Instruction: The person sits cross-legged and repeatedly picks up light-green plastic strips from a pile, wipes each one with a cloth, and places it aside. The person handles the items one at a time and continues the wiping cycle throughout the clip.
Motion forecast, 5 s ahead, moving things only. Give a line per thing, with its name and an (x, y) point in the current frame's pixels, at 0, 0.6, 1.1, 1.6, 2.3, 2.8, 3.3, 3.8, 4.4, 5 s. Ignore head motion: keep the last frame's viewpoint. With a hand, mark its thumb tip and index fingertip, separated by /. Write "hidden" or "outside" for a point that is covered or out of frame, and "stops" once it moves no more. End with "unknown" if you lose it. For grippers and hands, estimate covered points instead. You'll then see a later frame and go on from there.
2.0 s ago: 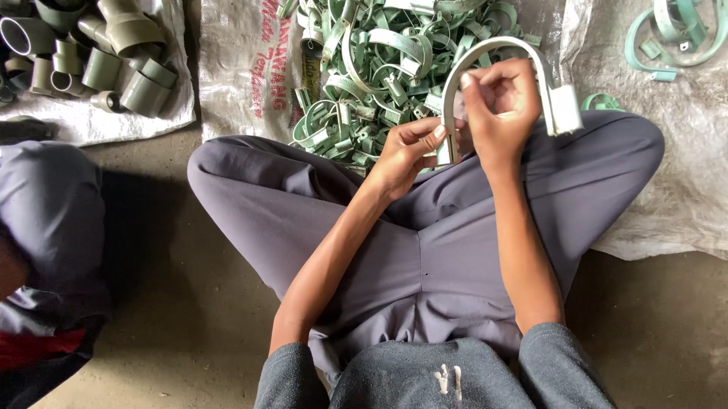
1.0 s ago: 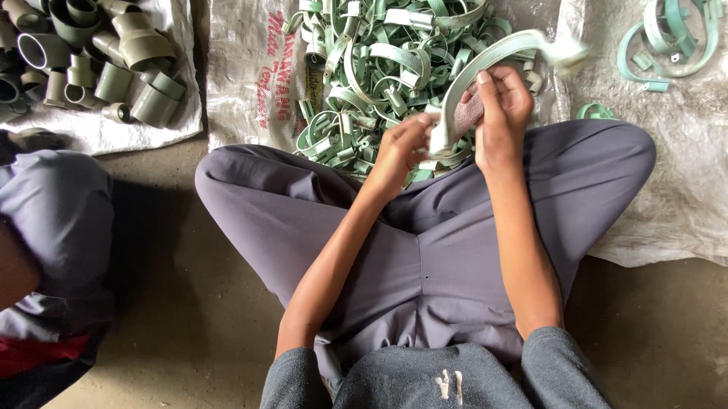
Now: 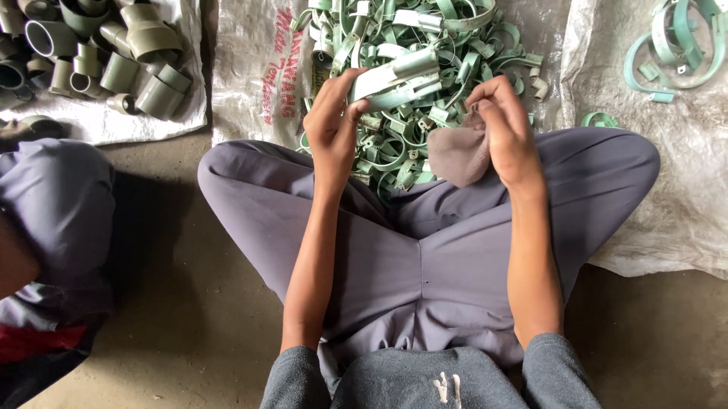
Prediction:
light-green curved plastic clamp: (392, 80) (411, 109) (419, 109) (441, 122) (421, 116) (426, 118) (410, 111) (416, 125) (435, 97) (449, 86)
pinkish-brown wiping cloth: (458, 152) (467, 119) (467, 122) (470, 124) (476, 127) (454, 132) hidden hidden (429, 140) (420, 162)
left hand: (364, 100)/(359, 66) (381, 120)/(386, 94) (390, 122)/(395, 96) (413, 133)/(418, 107) (394, 126)/(398, 101) (402, 128)/(406, 104) (380, 120)/(387, 97) (388, 132)/(398, 108) (402, 131)/(389, 63) (401, 111)/(406, 89)
right hand: (481, 100)/(467, 101) (453, 103)/(439, 105) (464, 104)/(445, 101) (440, 107)/(427, 110) (445, 106)/(439, 102) (445, 105)/(429, 108) (411, 120)/(411, 126) (420, 117)/(420, 117) (423, 124)/(424, 108) (411, 116)/(406, 122)

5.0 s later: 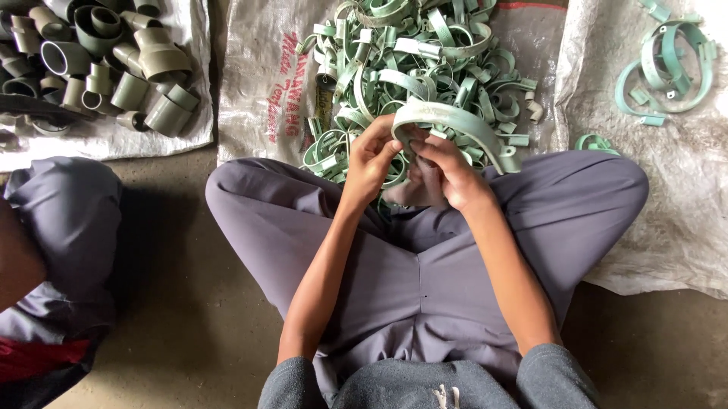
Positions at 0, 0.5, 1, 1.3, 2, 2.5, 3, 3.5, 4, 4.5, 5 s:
light-green curved plastic clamp: (446, 115) (431, 97) (373, 106) (419, 96) (429, 61) (429, 69) (417, 58) (442, 73) (443, 73) (434, 64) (392, 39)
pinkish-brown wiping cloth: (419, 185) (448, 181) (446, 149) (441, 152) (428, 161) (421, 160) (414, 178) (414, 168) (416, 165) (413, 178) (409, 177)
left hand: (401, 137)/(406, 116) (386, 128)/(391, 113) (380, 126)/(390, 107) (403, 132)/(415, 116) (395, 130)/(406, 120) (398, 133)/(408, 124) (386, 126)/(399, 119) (404, 134)/(403, 124) (405, 132)/(403, 123) (397, 128)/(400, 118) (367, 114)/(372, 100)
right hand: (410, 142)/(406, 147) (435, 127)/(446, 132) (434, 130)/(432, 133) (430, 126)/(434, 136) (410, 150)/(413, 159) (407, 148)/(410, 151) (404, 155)/(412, 165) (400, 150)/(401, 153) (401, 146)/(397, 154) (409, 144)/(402, 162) (408, 153)/(407, 165)

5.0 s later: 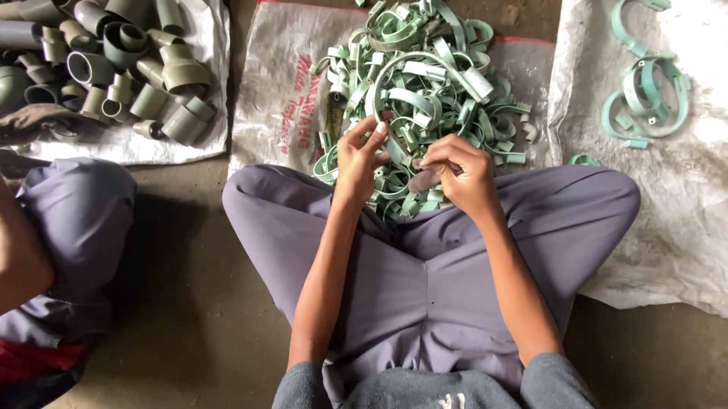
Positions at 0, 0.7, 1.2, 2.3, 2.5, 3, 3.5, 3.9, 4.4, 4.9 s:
light-green curved plastic clamp: (412, 56) (390, 60) (393, 68) (391, 70) (392, 69) (398, 70) (391, 72) stops
pinkish-brown wiping cloth: (425, 178) (410, 166) (421, 167) (418, 171) (417, 174) (419, 173) (423, 166) (425, 166) stops
left hand: (388, 120)/(390, 110) (387, 127)/(380, 120) (403, 133)/(390, 120) (402, 133)/(384, 118) (403, 134)/(386, 118) (409, 134)/(390, 114) (405, 134)/(387, 116) (408, 137)/(392, 122) (412, 132)/(396, 121) (405, 133)/(394, 124)
right hand: (425, 156)/(423, 167) (418, 150)/(412, 149) (423, 145)/(417, 151) (415, 151)/(412, 150) (417, 151)/(414, 154) (421, 152)/(418, 157) (417, 149)/(416, 149) (417, 145)/(414, 147) (422, 147)/(418, 153) (421, 145)/(420, 150)

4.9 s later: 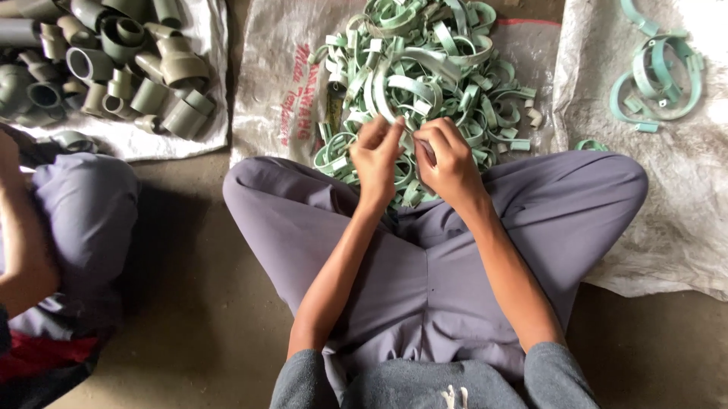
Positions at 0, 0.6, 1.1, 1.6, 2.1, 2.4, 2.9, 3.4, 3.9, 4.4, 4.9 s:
light-green curved plastic clamp: (388, 61) (379, 58) (379, 55) (362, 39) (389, 54) (351, 72) (362, 72) (370, 74) (366, 71) (357, 66) (376, 69)
pinkish-brown wiping cloth: (424, 153) (425, 160) (421, 163) (433, 172) (428, 169) (440, 159) (447, 145) (447, 142) (441, 140) (457, 140) (427, 149)
left hand: (401, 120)/(389, 112) (395, 118)/(380, 108) (392, 120)/(377, 107) (367, 109)/(353, 95) (393, 125)/(403, 110) (392, 132)/(405, 117) (394, 131)/(406, 119) (395, 132)/(407, 121) (392, 132)/(404, 121) (388, 128)/(398, 115) (402, 134)/(408, 127)
right hand: (416, 133)/(415, 138) (416, 140)/(418, 144) (413, 140)/(414, 145) (432, 133)/(430, 132) (434, 138)/(433, 137) (442, 140)/(439, 141) (449, 128)/(440, 140) (458, 128)/(438, 144) (452, 131)/(434, 148) (455, 120)/(450, 129) (447, 122)/(435, 115)

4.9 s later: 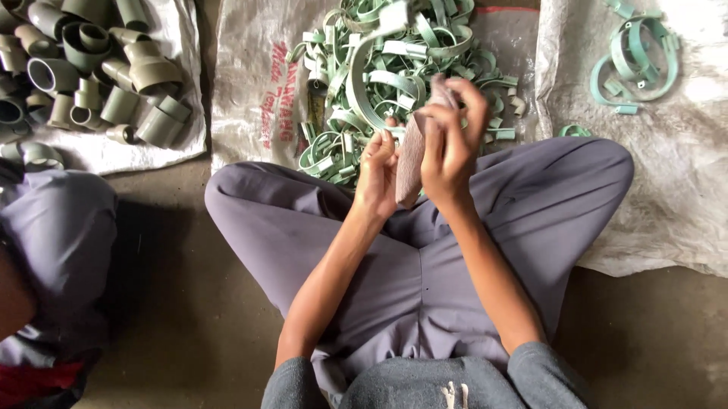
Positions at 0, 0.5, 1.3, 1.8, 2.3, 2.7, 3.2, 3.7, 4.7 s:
light-green curved plastic clamp: (358, 66) (461, 125) (434, 66) (402, 58) (347, 46) (326, 53) (343, 71) (449, 72) (465, 105)
pinkish-brown wiping cloth: (416, 148) (436, 172) (425, 139) (414, 158) (393, 129) (432, 108) (410, 130) (569, 85) (548, 118)
left hand: (389, 132)/(394, 124) (426, 147)/(426, 135) (400, 141)/(410, 134) (404, 133)/(408, 122) (372, 125)/(375, 112) (359, 118)/(369, 109) (367, 132)/(379, 125) (435, 135)/(436, 129) (418, 130)/(421, 114)
right hand: (435, 119)/(423, 112) (445, 117)/(431, 101) (387, 188)/(365, 182) (438, 109)/(442, 81) (392, 144)/(403, 101) (454, 92)/(441, 91) (420, 127)/(416, 130) (570, 101)/(581, 98) (603, 93)/(605, 86)

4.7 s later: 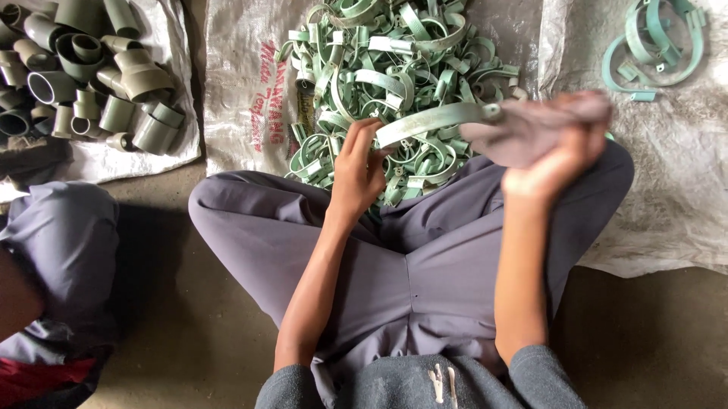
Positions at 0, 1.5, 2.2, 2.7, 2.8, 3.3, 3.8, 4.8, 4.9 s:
light-green curved plastic clamp: (435, 118) (412, 130) (416, 133) (412, 141) (422, 136) (414, 148) (408, 123) (417, 90) (415, 93)
pinkish-brown wiping cloth: (526, 130) (450, 126) (458, 134) (447, 116) (468, 113) (445, 118) (481, 130) (495, 122) (472, 119)
left hand: (387, 144)/(388, 129) (380, 147)/(387, 131) (375, 151)/(386, 136) (385, 151)/(394, 138) (385, 151)/(394, 139) (369, 156)/(397, 140) (359, 146)/(366, 127) (375, 135)/(388, 119) (385, 139)/(393, 120)
right hand: (583, 103)/(587, 93) (463, 121)/(450, 110) (472, 127)/(453, 121) (466, 137)/(436, 134) (486, 129)/(461, 121) (457, 140)/(437, 137) (506, 110)/(500, 102) (519, 117)/(520, 101) (485, 118)/(487, 100)

